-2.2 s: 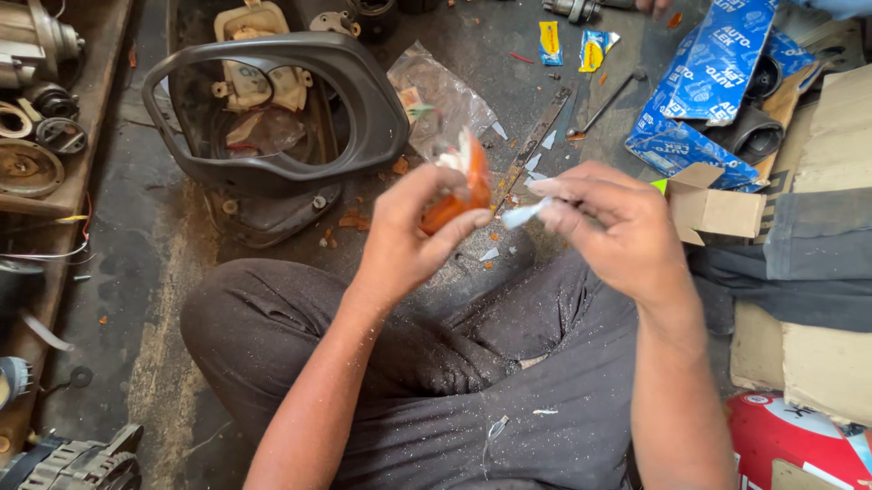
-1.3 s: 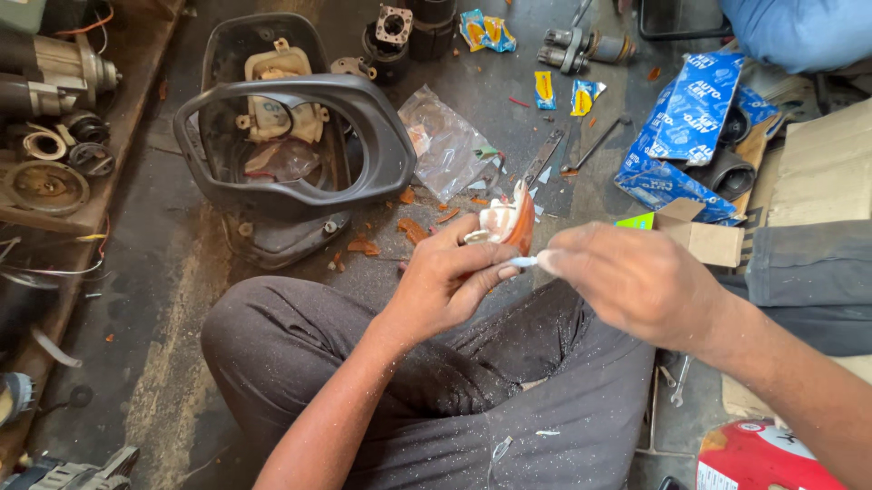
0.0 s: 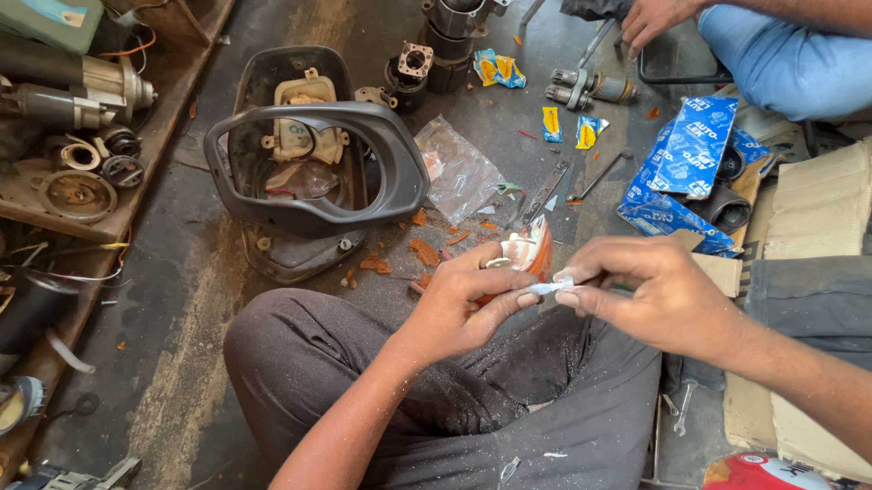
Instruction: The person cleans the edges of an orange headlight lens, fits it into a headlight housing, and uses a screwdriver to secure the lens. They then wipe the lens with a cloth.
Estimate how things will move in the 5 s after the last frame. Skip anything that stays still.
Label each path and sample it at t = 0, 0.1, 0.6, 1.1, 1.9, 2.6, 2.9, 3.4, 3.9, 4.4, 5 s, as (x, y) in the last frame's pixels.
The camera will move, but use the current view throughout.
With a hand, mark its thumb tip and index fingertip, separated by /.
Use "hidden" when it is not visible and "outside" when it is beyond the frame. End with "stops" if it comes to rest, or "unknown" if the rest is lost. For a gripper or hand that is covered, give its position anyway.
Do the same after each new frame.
orange indicator lens with white backing: (529, 253) (528, 256) (518, 257) (540, 265) (537, 281) (506, 284) (506, 282) (506, 284) (516, 281) stops
small white glue tube: (548, 287) (544, 290) (537, 285) (556, 301) (553, 316) (520, 321) (517, 322) (505, 338) (525, 329) (540, 325) (542, 326)
left hand: (529, 304)/(535, 283) (528, 307)/(533, 286) (519, 299)/(524, 278) (537, 313)/(545, 290) (540, 339)/(520, 292) (522, 336)/(490, 262) (520, 337)/(493, 261) (515, 343)/(491, 269) (524, 337)/(503, 269) (531, 340)/(509, 273) (531, 344)/(516, 274)
right hand: (567, 300)/(569, 283) (584, 303)/(578, 277) (545, 287)/(558, 285) (554, 323)/(559, 293) (562, 331)/(552, 307) (529, 322)/(527, 306) (528, 323)/(525, 307) (513, 340)/(515, 326) (536, 331)/(536, 316) (547, 329)/(550, 312) (549, 328)/(550, 314)

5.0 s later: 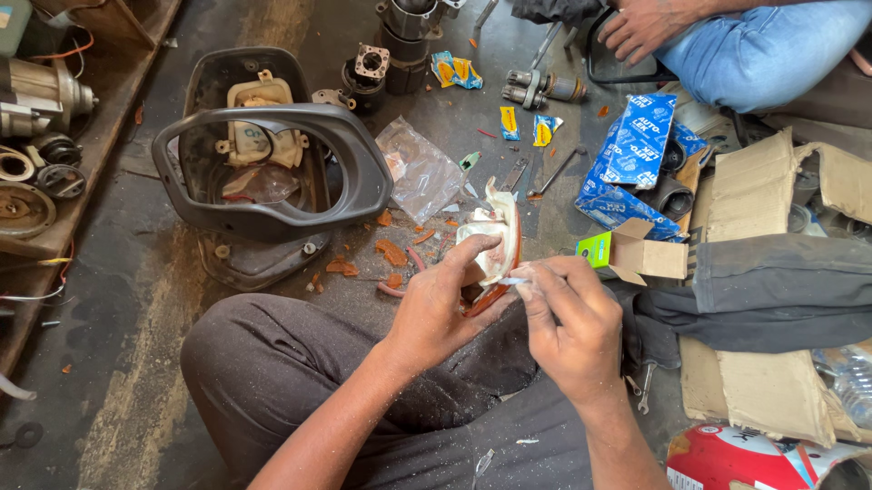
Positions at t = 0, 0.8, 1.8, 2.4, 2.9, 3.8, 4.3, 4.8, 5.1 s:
orange indicator lens with white backing: (493, 245) (488, 252) (489, 252) (494, 248) (514, 251) (514, 247) (516, 246) (513, 256) (506, 262)
small white glue tube: (516, 280) (517, 281) (524, 270) (537, 256) (561, 250) (545, 255) (549, 249) (546, 259) (539, 260)
left hand: (508, 303)/(489, 233) (504, 305)/(482, 234) (506, 306)/(483, 237) (508, 301)/(484, 231) (527, 307)/(495, 234) (525, 308)/(498, 240) (527, 310)/(502, 242) (524, 316)/(500, 247) (519, 320)/(494, 254)
right hand: (524, 282)/(523, 268) (524, 283)/(531, 270) (530, 273)/(538, 261) (546, 263)/(545, 252) (572, 256)/(572, 230) (554, 257)/(556, 239) (560, 253)/(560, 236) (554, 264)/(559, 243) (546, 264)/(552, 245)

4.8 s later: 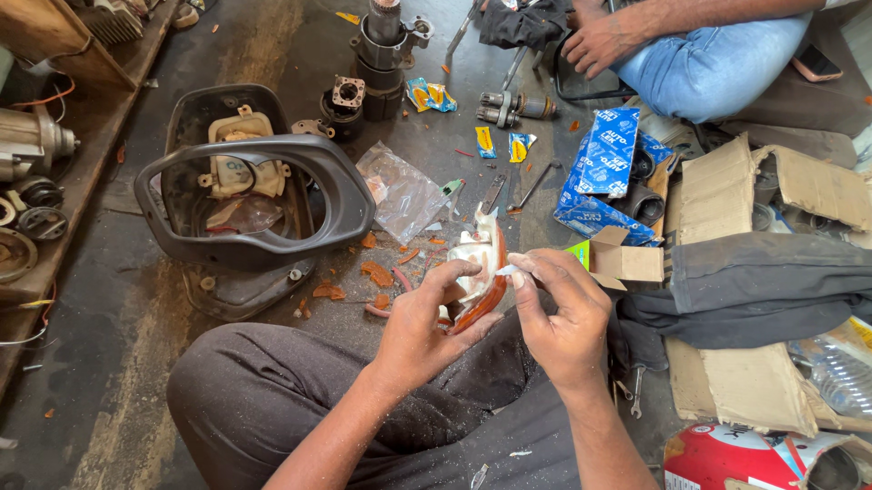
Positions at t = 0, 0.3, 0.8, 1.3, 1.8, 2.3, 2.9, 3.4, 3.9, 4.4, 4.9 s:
small white glue tube: (510, 271) (504, 272) (503, 267) (505, 261) (506, 256) (506, 251) (508, 247) (510, 233) (522, 219) stops
right hand: (517, 275)/(520, 255) (510, 275)/(514, 257) (511, 271)/(513, 251) (515, 263)/(515, 246) (515, 259)/(518, 242) (516, 254)/(515, 237) (520, 249)/(519, 233) (520, 236)/(519, 219) (532, 220)/(531, 203) stops

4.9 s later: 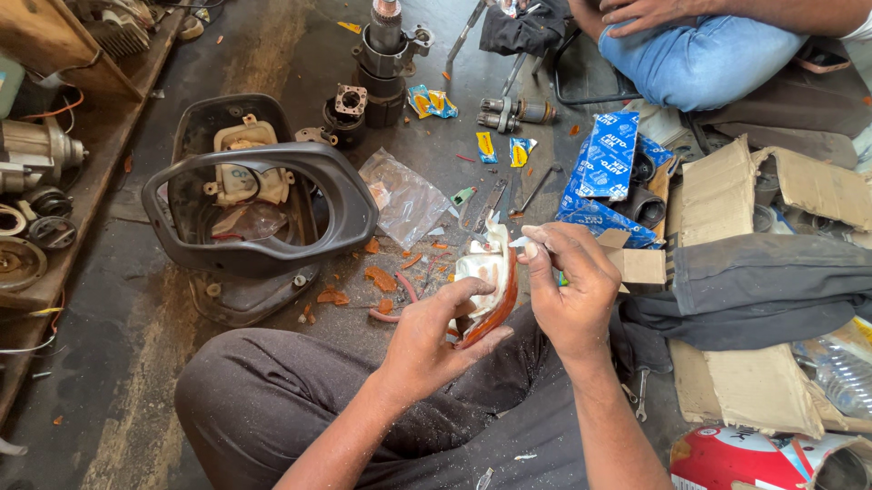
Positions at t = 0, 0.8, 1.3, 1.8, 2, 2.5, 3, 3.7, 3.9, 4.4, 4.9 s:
orange indicator lens with white backing: (490, 283) (495, 287) (496, 289) (507, 289) (510, 287) (517, 285) (519, 285) (522, 285) (525, 279) (519, 284) (519, 284)
small white glue tube: (523, 244) (527, 238) (529, 239) (542, 234) (546, 232) (560, 224) stops
left hand: (505, 339)/(483, 282) (504, 344)/(482, 304) (504, 346)/(477, 306) (513, 350)/(486, 316) (516, 350)/(489, 316) (519, 348)/(488, 319) (522, 351)/(493, 316) (524, 351)/(493, 314) (526, 345)/(497, 307) (523, 350)/(491, 316) (522, 353)/(491, 318)
right hand: (533, 244)/(530, 229) (538, 238)/(537, 224) (542, 240)/(540, 228) (555, 234)/(552, 221) (558, 232)/(558, 219) (574, 228)/(573, 212) (574, 220)/(571, 209) (576, 213)/(573, 202) (577, 210)/(574, 200) (578, 218)/(575, 207) (572, 216)/(571, 204)

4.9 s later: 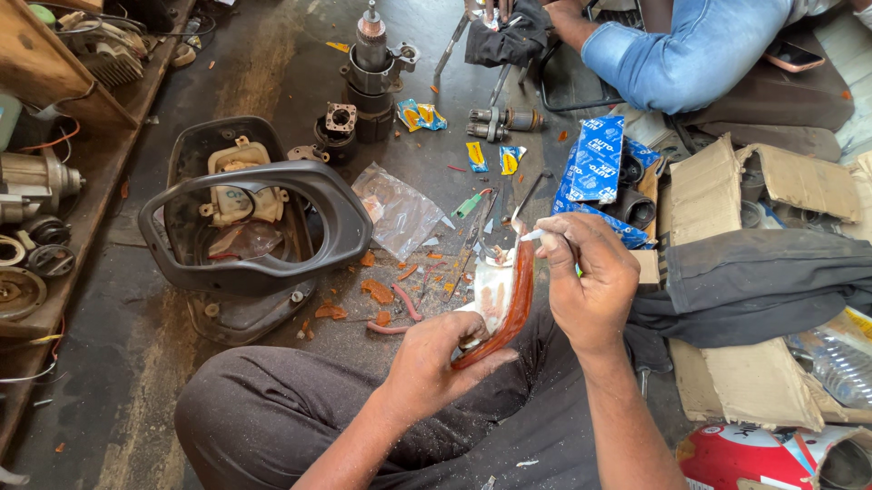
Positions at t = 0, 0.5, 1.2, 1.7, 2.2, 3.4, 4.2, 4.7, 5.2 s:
orange indicator lens with white backing: (503, 298) (503, 297) (503, 305) (509, 303) (518, 297) (520, 321) (542, 313) (542, 272) (543, 299)
black plastic headlight housing: (255, 226) (255, 226) (255, 226) (255, 226) (255, 226) (255, 226) (255, 226) (255, 226) (278, 222)
left hand: (508, 364)/(477, 332) (507, 363)/(477, 331) (507, 370)/(482, 339) (514, 367)/(489, 340) (508, 358)/(469, 317) (504, 379)/(486, 351) (512, 375)/(482, 329) (478, 322)/(452, 278) (278, 280)/(283, 245)
right hand: (548, 233)/(546, 222) (547, 236)/(546, 224) (547, 238)/(547, 228) (557, 235)/(556, 225) (506, 277)/(504, 268) (498, 278)/(501, 260) (581, 334)/(549, 291) (564, 296)/(571, 264) (575, 308)/(566, 277)

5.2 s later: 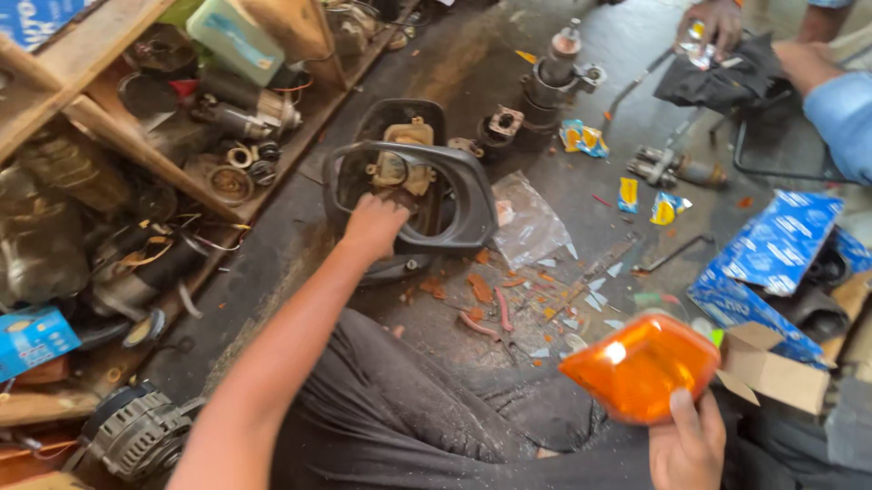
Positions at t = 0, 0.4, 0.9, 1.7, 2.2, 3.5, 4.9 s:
orange indicator lens with white backing: (643, 369) (667, 410) (726, 456) (552, 385) (560, 376) (561, 392) (586, 371)
black plastic headlight housing: (411, 197) (472, 161) (526, 253) (579, 287) (596, 307) (616, 317) (584, 286)
left hand: (390, 244)/(405, 216) (448, 249)/(453, 217) (454, 246)/(471, 279) (491, 261)/(501, 301) (524, 265)/(533, 305) (530, 263)/(575, 290) (488, 261)/(510, 319)
right hand: (680, 395)/(682, 357) (694, 439)/(708, 388) outside/(772, 475) (592, 442)/(582, 422) (547, 409)/(581, 359) (558, 418)/(564, 360) (636, 388)/(632, 364)

